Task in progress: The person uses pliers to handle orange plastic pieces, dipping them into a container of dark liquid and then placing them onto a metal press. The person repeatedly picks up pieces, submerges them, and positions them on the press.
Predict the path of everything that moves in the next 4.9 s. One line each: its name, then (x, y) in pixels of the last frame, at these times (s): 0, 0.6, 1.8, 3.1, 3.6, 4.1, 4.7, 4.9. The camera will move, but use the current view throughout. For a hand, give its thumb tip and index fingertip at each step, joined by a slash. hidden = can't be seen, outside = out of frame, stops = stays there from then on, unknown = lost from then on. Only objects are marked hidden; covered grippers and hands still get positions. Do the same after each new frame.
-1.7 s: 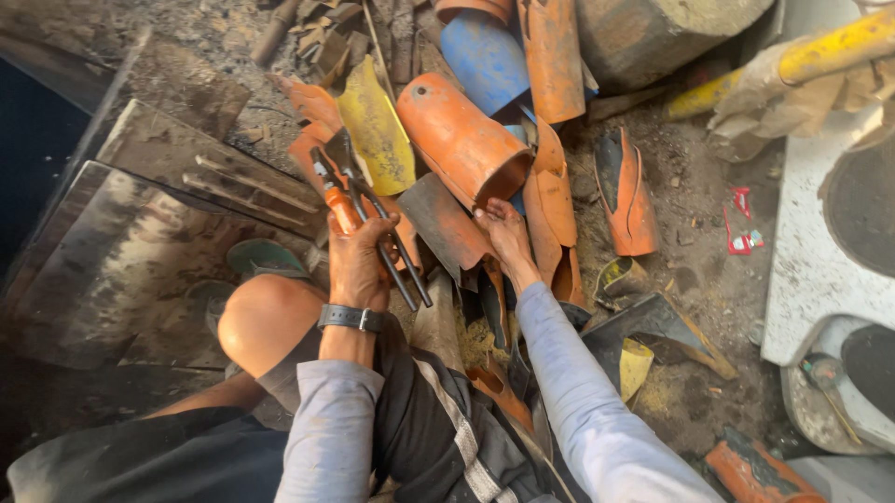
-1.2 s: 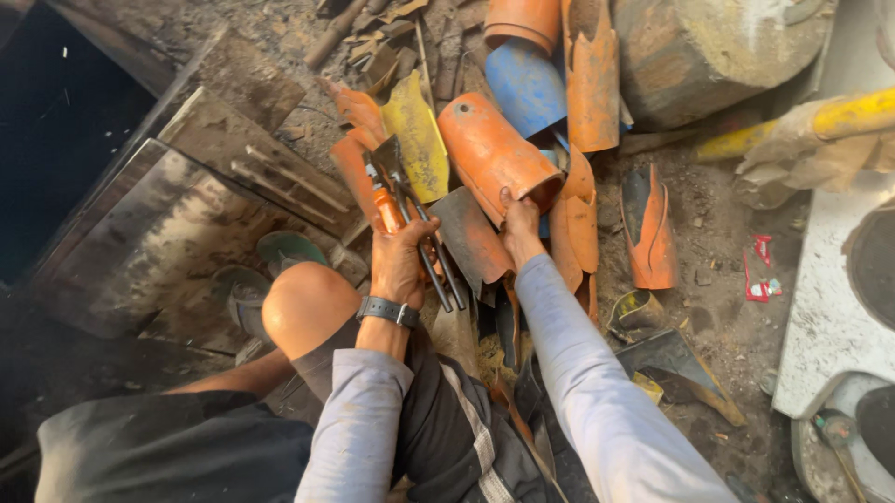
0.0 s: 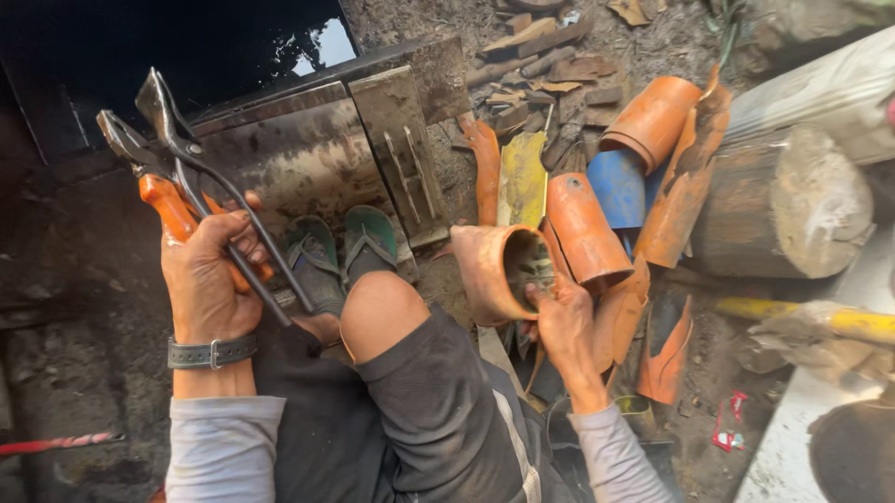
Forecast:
orange-handled pliers: (165, 203) (40, 296) outside outside outside outside outside outside
long black metal tongs: (213, 189) (103, 283) outside outside outside outside outside outside
split orange pipe elbow: (496, 272) (196, 128) (118, 65) outside hidden hidden hidden hidden
left hand: (241, 211)/(232, 195) (116, 288)/(116, 266) outside outside outside outside outside outside
right hand: (529, 286)/(525, 287) (396, 138)/(360, 129) outside outside outside outside outside outside

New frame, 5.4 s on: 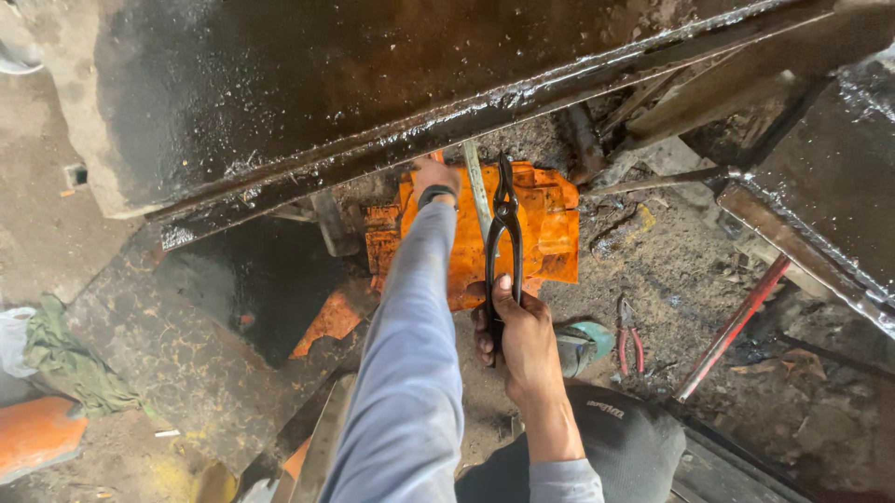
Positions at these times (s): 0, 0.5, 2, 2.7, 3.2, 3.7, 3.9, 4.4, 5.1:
orange-handled pliers: (436, 156) hidden (665, 380) (680, 400) hidden hidden hidden hidden hidden
long black metal tongs: (503, 240) (517, 235) (696, 410) (700, 424) (668, 364) (661, 353) (658, 349) (651, 339) (676, 357)
machete with orange wooden handle: hidden hidden outside (788, 412) (608, 365) (529, 217) (510, 226) (533, 351) (677, 471)
flattened orange plastic sheet: hidden hidden hidden hidden hidden hidden hidden (412, 203) (456, 233)
left hand: (436, 166)/(419, 164) (427, 164)/(421, 171) (710, 411)/(707, 416) (729, 434)/(716, 438) (718, 434)/(707, 438) (705, 455)/(699, 459) (706, 453)/(702, 458) (708, 446)/(709, 453) (697, 397)/(715, 407)
right hand: (503, 276)/(475, 296) (517, 272)/(485, 291) outside outside outside/(723, 494) (540, 283)/(573, 268) (523, 283)/(551, 266) (573, 409)/(602, 384) outside/(729, 473)

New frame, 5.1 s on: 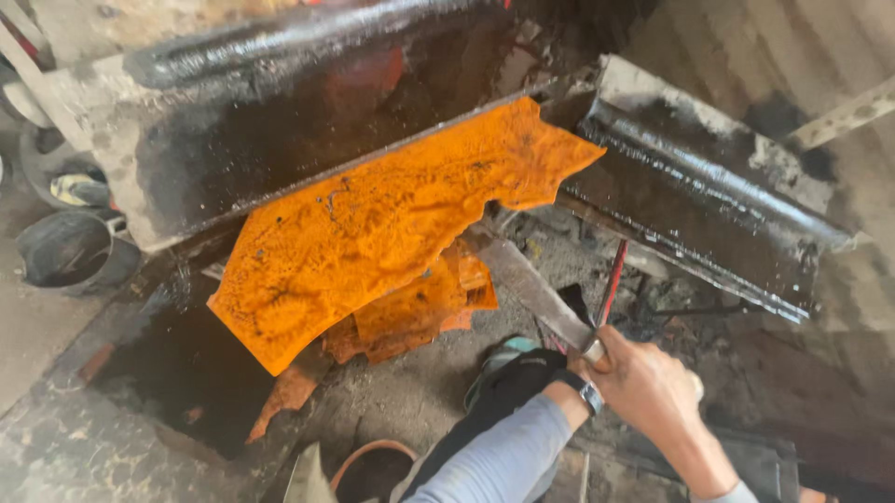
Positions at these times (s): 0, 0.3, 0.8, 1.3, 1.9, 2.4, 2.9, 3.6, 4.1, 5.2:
orange-handled pliers: hidden hidden (552, 310) (564, 311) (556, 277) (487, 256) (459, 238) (528, 387) (483, 352) (509, 338)
long black metal tongs: (575, 305) (575, 311) (577, 323) (584, 324) (570, 281) (538, 301) (537, 317) (598, 355) (619, 381) (628, 369)
machete with orange wooden handle: (545, 300) (577, 319) (762, 334) (789, 253) (814, 284) stops
flattened orange plastic sheet: (392, 224) (417, 224) (417, 196) (417, 196) (417, 196) (417, 196) (401, 189) (505, 302) (449, 310) (515, 290)
left hand: (595, 331)/(608, 335) (587, 323)/(595, 336) (584, 316)/(579, 317) (592, 318)/(591, 318) (587, 280)/(569, 276) (512, 266)/(504, 257) (485, 248)/(472, 246) (548, 425)/(541, 427) (498, 371)/(497, 373) (514, 356)/(513, 363)
right hand: (579, 365)/(599, 336) (654, 402)/(662, 384) (777, 403)/(787, 414) (795, 287)/(823, 291) (573, 348)/(596, 291) (531, 311)/(535, 307) (530, 341)/(531, 333) (584, 356)/(587, 352) (600, 382)/(606, 379) (617, 377)/(621, 375)

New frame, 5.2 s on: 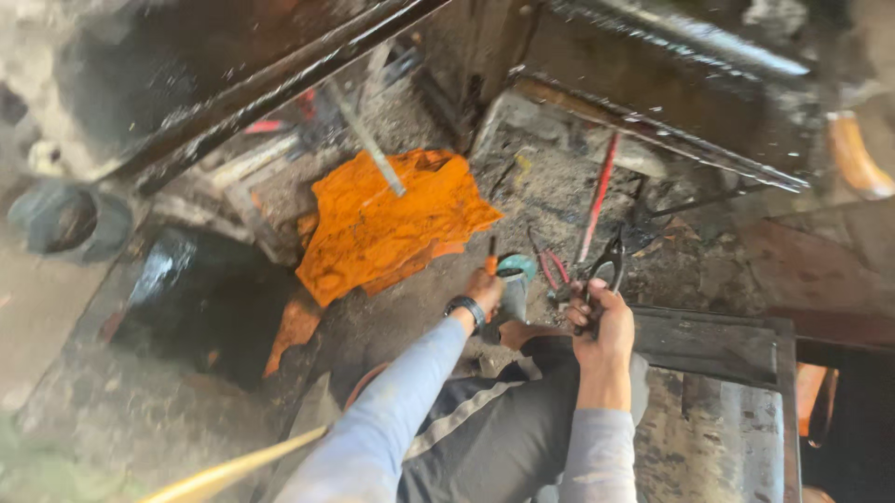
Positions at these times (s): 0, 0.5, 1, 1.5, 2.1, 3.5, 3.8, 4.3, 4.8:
orange-handled pliers: (491, 264) (773, 427) (750, 459) outside outside outside outside outside outside
long black metal tongs: (606, 277) (830, 463) outside outside outside outside outside outside outside
left hand: (499, 281)/(499, 288) (776, 455)/(772, 434) (748, 482)/(740, 468) outside outside outside outside outside outside
right hand: (595, 287)/(599, 284) outside/(781, 499) outside outside outside outside outside outside outside

